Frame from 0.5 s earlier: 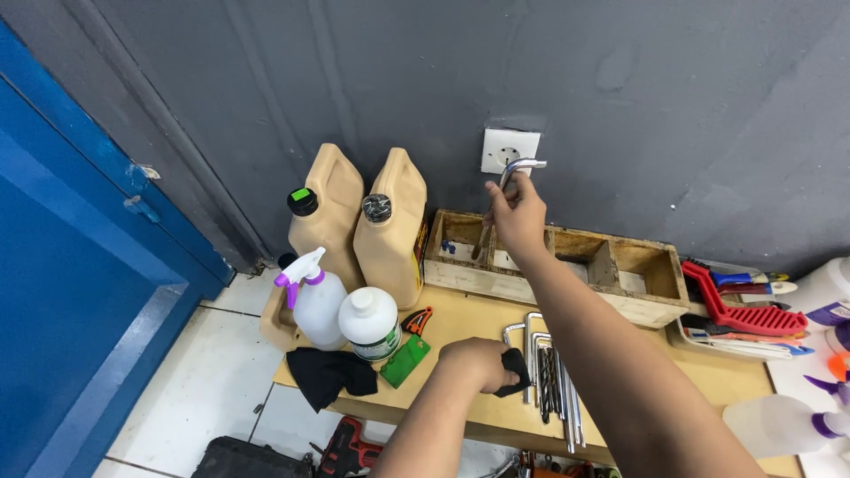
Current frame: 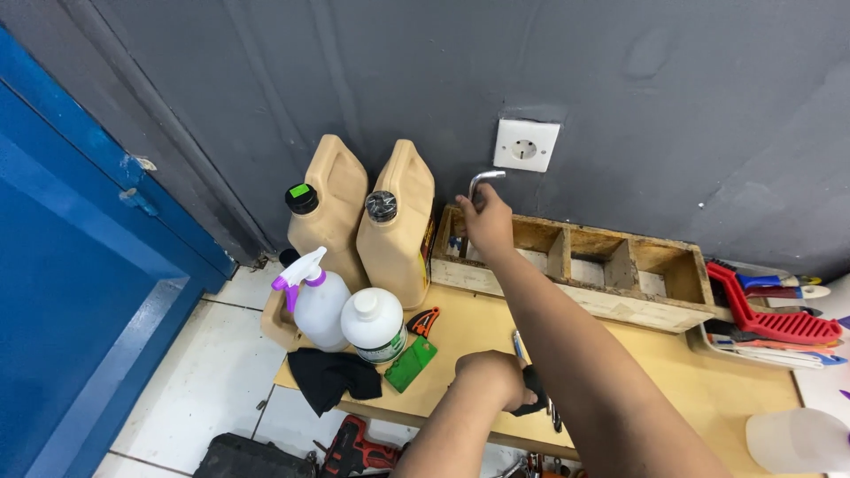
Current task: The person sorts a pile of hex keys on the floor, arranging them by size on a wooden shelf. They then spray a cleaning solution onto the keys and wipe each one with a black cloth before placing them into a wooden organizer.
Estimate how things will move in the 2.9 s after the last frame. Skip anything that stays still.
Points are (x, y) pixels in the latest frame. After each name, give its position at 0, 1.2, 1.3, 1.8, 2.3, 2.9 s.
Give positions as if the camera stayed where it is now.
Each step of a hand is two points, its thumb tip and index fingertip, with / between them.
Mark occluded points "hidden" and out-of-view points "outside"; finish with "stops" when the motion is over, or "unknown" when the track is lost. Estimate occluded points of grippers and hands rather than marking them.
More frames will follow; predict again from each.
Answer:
black wiping cloth: (531, 392) (535, 329) (536, 317) (560, 377) (595, 437) (599, 428)
left hand: (526, 401)/(514, 385) (535, 330)/(521, 318) (540, 316)/(527, 307) (578, 391)/(555, 350) (584, 415)/(583, 398) (582, 425)/(575, 411)
right hand: (461, 201)/(469, 196) (508, 227)/(519, 228) (524, 250)/(531, 252) (581, 377)/(573, 374) (621, 403)/(611, 379) (639, 414)/(626, 393)

